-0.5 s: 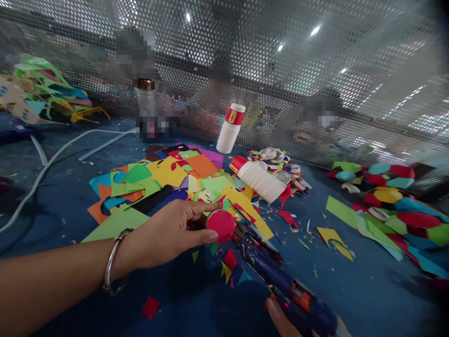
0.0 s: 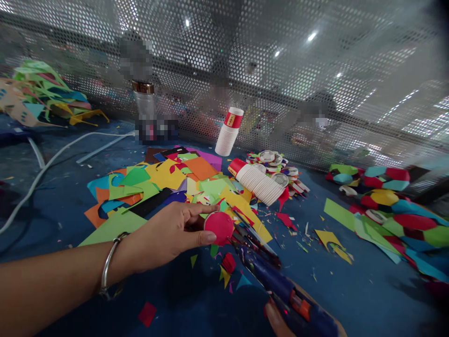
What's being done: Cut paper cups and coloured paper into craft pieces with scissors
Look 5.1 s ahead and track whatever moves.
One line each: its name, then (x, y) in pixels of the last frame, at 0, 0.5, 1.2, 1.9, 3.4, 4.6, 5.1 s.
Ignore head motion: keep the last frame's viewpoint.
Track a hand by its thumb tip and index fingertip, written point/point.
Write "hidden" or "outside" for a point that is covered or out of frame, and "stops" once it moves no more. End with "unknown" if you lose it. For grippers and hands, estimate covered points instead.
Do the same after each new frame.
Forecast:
round red paper craft piece: (219, 227) (213, 208) (215, 217) (214, 214) (214, 214) (214, 215) (219, 224)
blue hot glue gun: hidden hidden (297, 226) (279, 238) stops
left hand: (219, 237)/(221, 207) (216, 212)/(209, 192) (217, 222)/(215, 200) (216, 222)/(217, 203) (216, 220)/(216, 204) (216, 222)/(215, 203) (222, 233)/(222, 209)

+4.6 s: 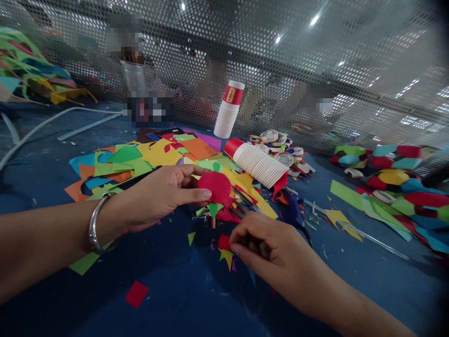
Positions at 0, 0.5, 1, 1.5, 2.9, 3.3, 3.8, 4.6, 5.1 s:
round red paper craft piece: (214, 188) (220, 197) (225, 212) (214, 188) (219, 209) (223, 222) (223, 226) (209, 177) (212, 182)
left hand: (216, 194)/(214, 177) (223, 205)/(223, 183) (226, 213)/(231, 194) (216, 190)/(216, 175) (221, 209)/(227, 191) (224, 218)/(236, 204) (225, 221)/(236, 208) (211, 176)/(210, 173) (214, 182)/(213, 173)
right hand: (235, 244)/(234, 253) (246, 208)/(247, 214) (242, 213)/(245, 215) (236, 227)/(235, 231) (241, 220)/(245, 225) (239, 226)/(242, 233) (238, 230)/(239, 233) (241, 220)/(242, 224) (236, 226)/(234, 228)

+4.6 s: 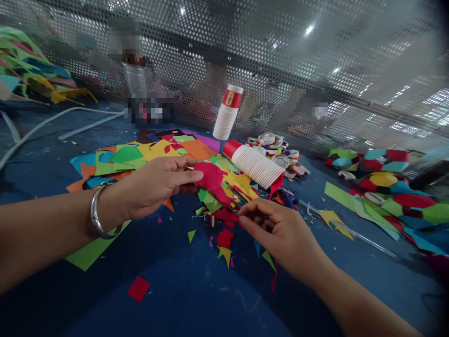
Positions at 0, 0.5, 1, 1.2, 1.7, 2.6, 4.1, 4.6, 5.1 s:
round red paper craft piece: (209, 177) (212, 182) (213, 185) (216, 191) (222, 199) (221, 200) (224, 202) (225, 207) (224, 229)
left hand: (212, 176)/(210, 173) (214, 181)/(213, 172) (216, 187)/(214, 177) (219, 193)/(219, 182) (228, 204)/(221, 187) (227, 206)/(221, 187) (225, 205)/(225, 184) (229, 203)/(227, 193) (238, 214)/(236, 194)
right hand: (240, 218)/(240, 222) (235, 224)/(233, 226) (238, 220)/(238, 223) (239, 209)/(243, 215) (236, 209)/(240, 214) (237, 208)/(242, 209) (250, 199)/(252, 199) (252, 196)/(249, 203) (228, 219)/(230, 226)

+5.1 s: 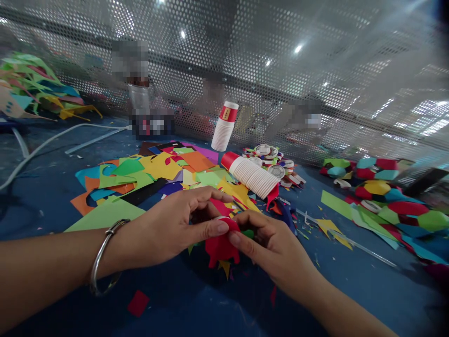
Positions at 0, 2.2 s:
round red paper craft piece: (222, 241) (219, 218)
blue hot glue gun: (286, 213) (368, 262)
left hand: (235, 225)/(233, 205) (219, 209)/(217, 213)
right hand: (226, 231)/(228, 237) (365, 281)/(380, 297)

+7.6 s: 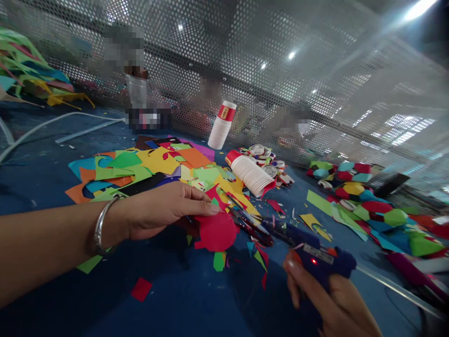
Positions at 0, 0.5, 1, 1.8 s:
round red paper craft piece: (217, 230) (213, 213) (202, 217) (200, 219)
blue hot glue gun: hidden (292, 213) (273, 203) (273, 203)
left hand: (227, 212)/(219, 221) (220, 196)/(210, 205) (215, 202)/(199, 211) (211, 201)/(200, 210)

